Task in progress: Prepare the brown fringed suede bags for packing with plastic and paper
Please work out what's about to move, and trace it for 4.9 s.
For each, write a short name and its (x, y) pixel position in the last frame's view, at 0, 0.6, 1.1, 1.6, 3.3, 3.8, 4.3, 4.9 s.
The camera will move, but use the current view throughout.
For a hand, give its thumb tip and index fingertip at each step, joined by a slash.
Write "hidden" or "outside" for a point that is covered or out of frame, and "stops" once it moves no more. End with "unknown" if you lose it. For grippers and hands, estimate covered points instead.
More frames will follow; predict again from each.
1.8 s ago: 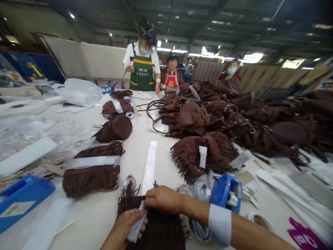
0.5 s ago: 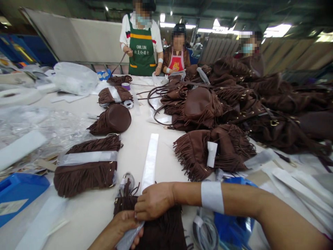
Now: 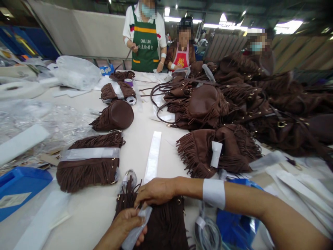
brown fringed suede bag: (159, 224) (156, 225) (158, 225) (157, 230) hidden hidden hidden (154, 246)
translucent plastic tassel sleeve: (137, 228) (132, 234) (138, 228) (143, 227) hidden hidden (143, 220) (141, 230)
right hand: (143, 209)/(139, 209) (142, 216)/(147, 212) (138, 208)/(141, 207) (139, 207)/(141, 207) unknown

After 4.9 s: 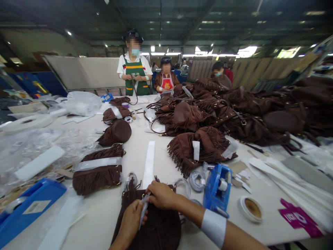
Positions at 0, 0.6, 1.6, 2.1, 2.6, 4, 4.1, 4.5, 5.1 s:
brown fringed suede bag: (153, 222) (150, 225) (149, 223) (148, 222) (149, 220) (151, 207) (152, 208) (147, 197) (149, 202)
left hand: (146, 199)/(146, 208) (149, 198)/(146, 209) (147, 201)/(147, 205) (146, 200)/(146, 205) (146, 201)/(146, 204) (133, 203)/(138, 196) (132, 201)/(137, 192) (136, 198)/(136, 197) (132, 207)/(128, 208)
right hand: (149, 199)/(147, 194) (148, 200)/(148, 198) (152, 202)/(150, 201) (155, 201)/(152, 200) (152, 202)/(150, 202) (176, 213)/(171, 213) (176, 213)/(171, 213) (156, 192)/(155, 192) (163, 194)/(162, 193)

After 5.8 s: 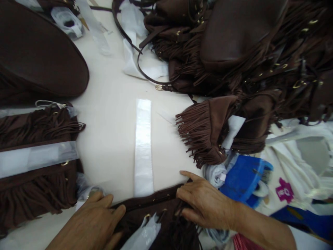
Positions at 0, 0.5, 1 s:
left hand: (112, 225)/(118, 222) (146, 225)/(157, 217) (154, 224)/(162, 224)
right hand: (184, 213)/(184, 207) (178, 226)/(171, 217) (178, 217)/(171, 220)

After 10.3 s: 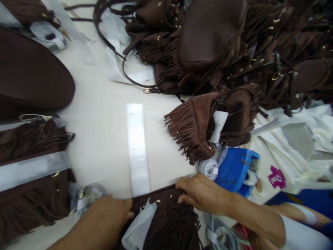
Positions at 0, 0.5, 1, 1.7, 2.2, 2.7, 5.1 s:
brown fringed suede bag: (159, 222) (138, 241) (150, 233) (151, 229) (151, 224) (151, 226) (161, 207)
translucent plastic tassel sleeve: (139, 226) (139, 226) (139, 226) (164, 238) (152, 247) hidden hidden
left hand: (126, 209)/(125, 217) outside/(117, 231) (137, 230)/(148, 220) (138, 232)/(146, 224) (138, 230)/(148, 230) (147, 234)/(155, 223) unknown
right hand: (181, 199)/(183, 195) (171, 219)/(170, 223) (169, 214)/(162, 213) outside/(167, 244) (169, 248)/(163, 229) (174, 219)/(166, 224) (184, 218)/(186, 219)

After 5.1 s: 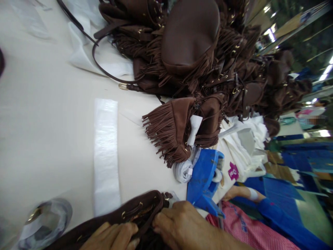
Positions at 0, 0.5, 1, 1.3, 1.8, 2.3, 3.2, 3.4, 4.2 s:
brown fringed suede bag: (133, 224) (131, 223) (132, 228) (135, 234) (133, 241) (135, 241) (139, 232) (142, 230) (132, 235)
right hand: (158, 231)/(161, 231) (164, 222)/(160, 218) (152, 239)/(150, 242) (152, 241)/(151, 245) (151, 247)/outside outside (160, 232)/(156, 229) (161, 226)/(162, 223) (163, 226)/(151, 214)

